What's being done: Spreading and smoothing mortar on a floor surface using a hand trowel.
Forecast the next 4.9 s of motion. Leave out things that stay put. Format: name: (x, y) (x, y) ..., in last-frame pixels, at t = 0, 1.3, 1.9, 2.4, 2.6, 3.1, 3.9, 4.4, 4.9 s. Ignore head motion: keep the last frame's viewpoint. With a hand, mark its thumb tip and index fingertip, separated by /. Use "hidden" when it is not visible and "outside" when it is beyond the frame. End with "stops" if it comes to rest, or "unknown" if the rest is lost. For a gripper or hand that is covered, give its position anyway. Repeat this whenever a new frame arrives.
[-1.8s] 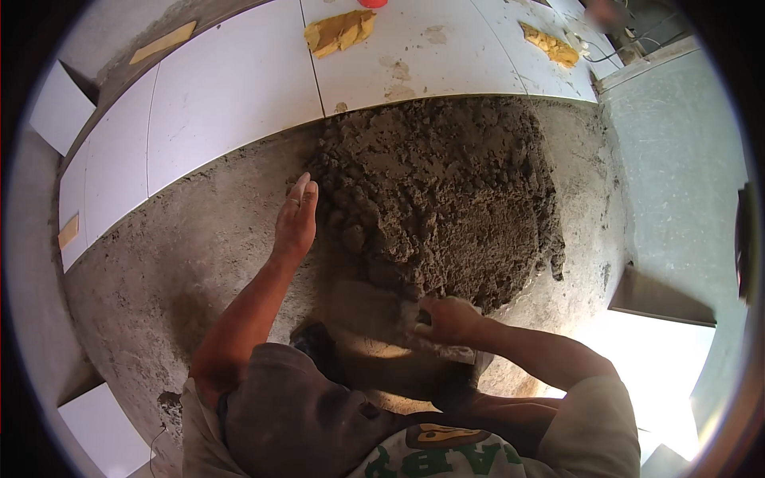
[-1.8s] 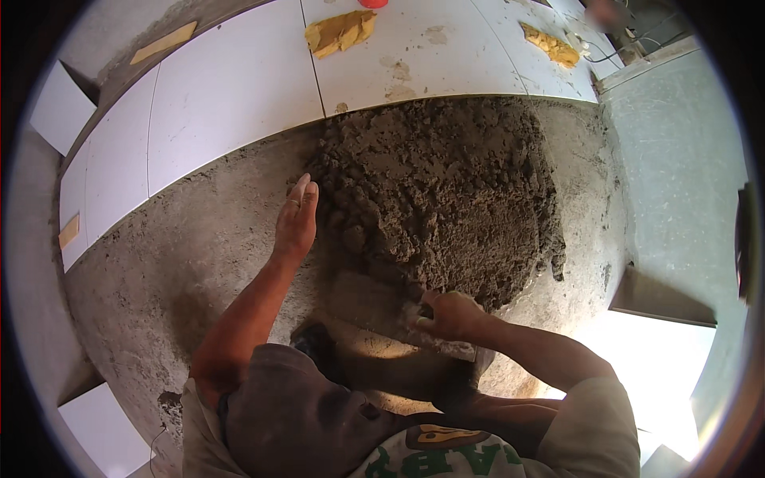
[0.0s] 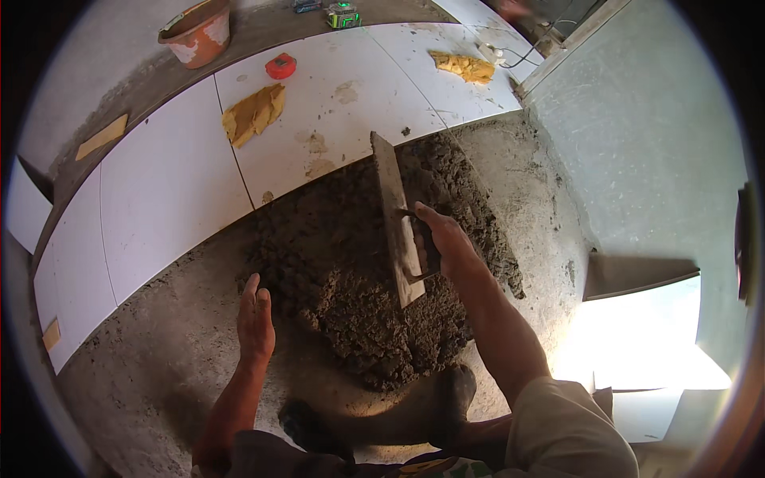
rectangular hand trowel: (399, 222) (395, 234) (451, 212) (475, 197) (491, 167) (486, 157) (360, 177) (363, 263) (397, 202)
left hand: (268, 292)/(258, 276) (272, 302)/(261, 286) (277, 299)/(265, 281) (281, 301)/(270, 281) (280, 304)/(269, 286) (277, 309)/(265, 291) (268, 313)/(257, 294) stops
right hand: (420, 205)/(417, 227) (402, 235)/(421, 237) (461, 213)/(477, 216) (482, 205)/(497, 205) (491, 185)/(505, 183) (469, 174)/(490, 173) (359, 208)/(371, 187) (371, 279)/(389, 266) (397, 212)/(414, 204)

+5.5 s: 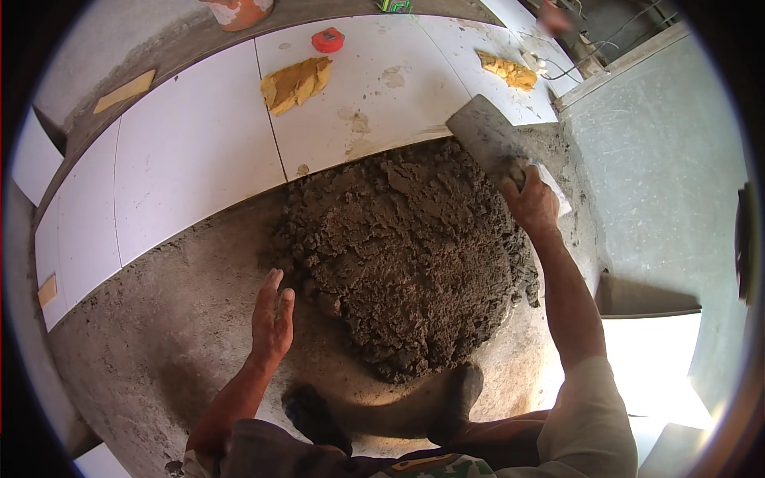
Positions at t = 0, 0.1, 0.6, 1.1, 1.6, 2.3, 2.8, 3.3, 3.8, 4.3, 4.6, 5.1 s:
rectangular hand trowel: (507, 154) (489, 178) (362, 264) (346, 272) (370, 266) (378, 257) (396, 244) (459, 215) (486, 177) (493, 182) (489, 223) (489, 197)
left hand: (290, 292)/(279, 270) (293, 291)/(282, 268) (285, 280)/(276, 260) (265, 279)/(256, 265) (272, 290)/(261, 277) (265, 296)/(254, 285) (275, 287)/(263, 274) (256, 333)/(241, 318) (251, 383)/(233, 370) (220, 388)/(194, 363) (206, 389)/(176, 360) (230, 360)/(214, 335)
right hand: (502, 183)/(517, 181) (487, 200)/(501, 193) (368, 299)/(383, 281) (357, 267)/(368, 276) (384, 260)/(388, 271) (389, 252)/(393, 264) (404, 238)/(416, 245) (470, 208)/(471, 191) (498, 175)/(498, 161) (499, 186)/(503, 178) (500, 224)/(507, 225) (492, 197)/(504, 200)

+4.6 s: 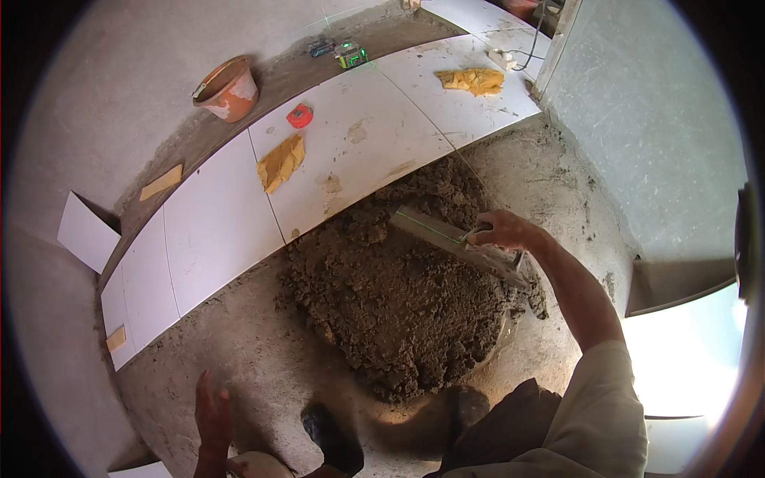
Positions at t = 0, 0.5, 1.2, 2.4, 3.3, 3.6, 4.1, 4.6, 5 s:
rectangular hand trowel: (460, 245) (463, 218) (458, 223) (431, 251) (399, 250) (426, 233) (457, 220) (443, 210) (449, 213)
left hand: (225, 393)/(208, 375) (243, 374)/(236, 359) (246, 394)/(239, 379) (257, 389)/(251, 375) unknown
right hand: (469, 243)/(484, 241) (463, 218)/(482, 216) (458, 219)/(478, 214) (433, 247)/(455, 246) (403, 248)/(421, 236) (428, 230)/(448, 223) (456, 216)/(475, 214) (441, 209)/(461, 204) (446, 203)/(464, 204)

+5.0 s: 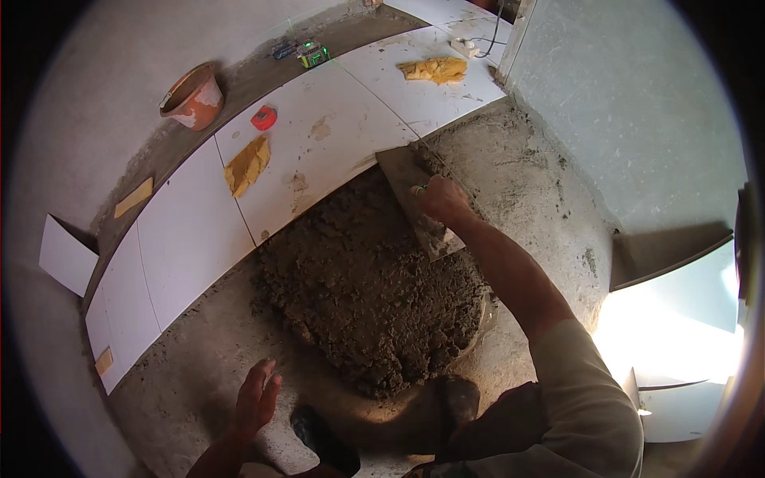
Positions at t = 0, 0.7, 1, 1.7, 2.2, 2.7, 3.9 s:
rectangular hand trowel: (418, 201) (426, 199) (440, 193) (442, 204) (463, 193) (462, 199) (475, 171)
right hand: (415, 191)/(434, 191) (428, 196)/(448, 192) (435, 187)/(454, 185) (443, 199)/(462, 197) (465, 189)/(484, 194) (462, 190)/(478, 197) (460, 190)/(471, 178)

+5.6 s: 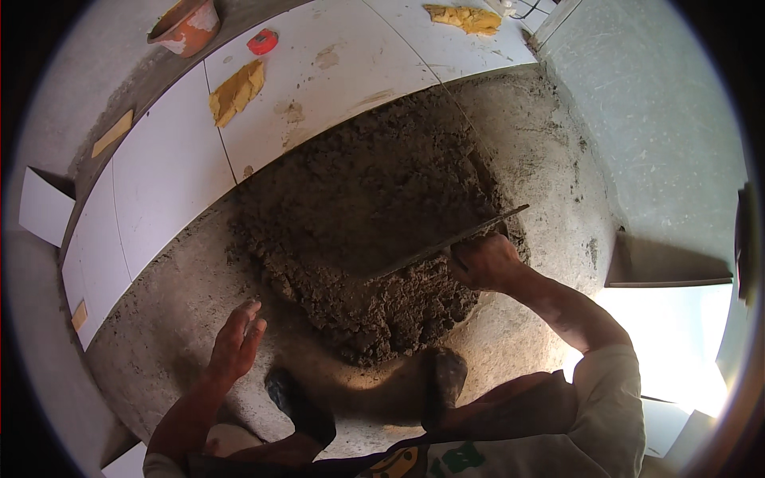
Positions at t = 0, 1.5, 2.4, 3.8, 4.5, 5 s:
rectangular hand trowel: (448, 244) (469, 235) (507, 258) (461, 305) (508, 192) (550, 174)
right hand: (448, 257)/(456, 244) (476, 248)/(481, 236) (492, 285)/(505, 266) (461, 336)/(470, 316) (490, 205)/(503, 199) (530, 178)/(541, 186)

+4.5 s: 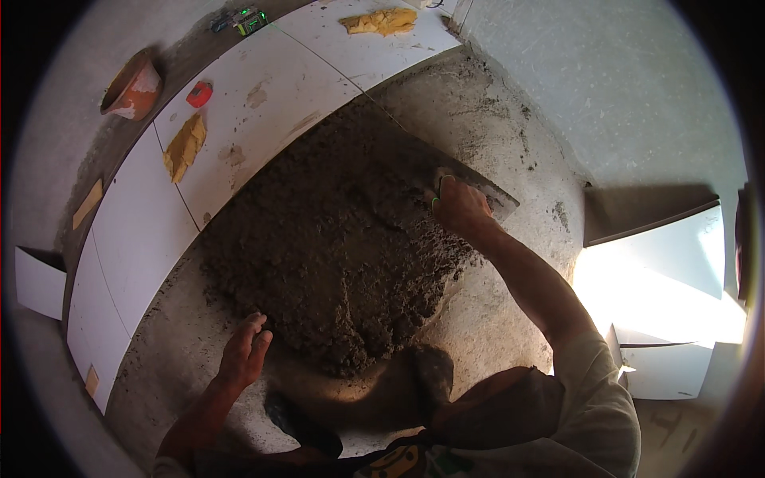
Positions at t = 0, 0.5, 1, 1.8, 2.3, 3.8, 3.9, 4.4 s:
rectangular hand trowel: (448, 179) (486, 151) (506, 192) (455, 181) (439, 156) (440, 139) (412, 149) (432, 197)
left hand: (267, 336)/(262, 317) (264, 337)/(259, 319) (259, 339)/(254, 323) (260, 340)/(255, 323) (262, 341)/(258, 324) (262, 345)/(256, 329) (262, 346)/(255, 331) (263, 340)/(258, 323)
right hand: (432, 196)/(447, 188) (466, 160)/(482, 165) (486, 207)/(505, 204) (443, 197)/(462, 189) (421, 169)/(443, 166) (421, 153)/(443, 153) (407, 146)/(427, 149) (435, 186)/(454, 191)

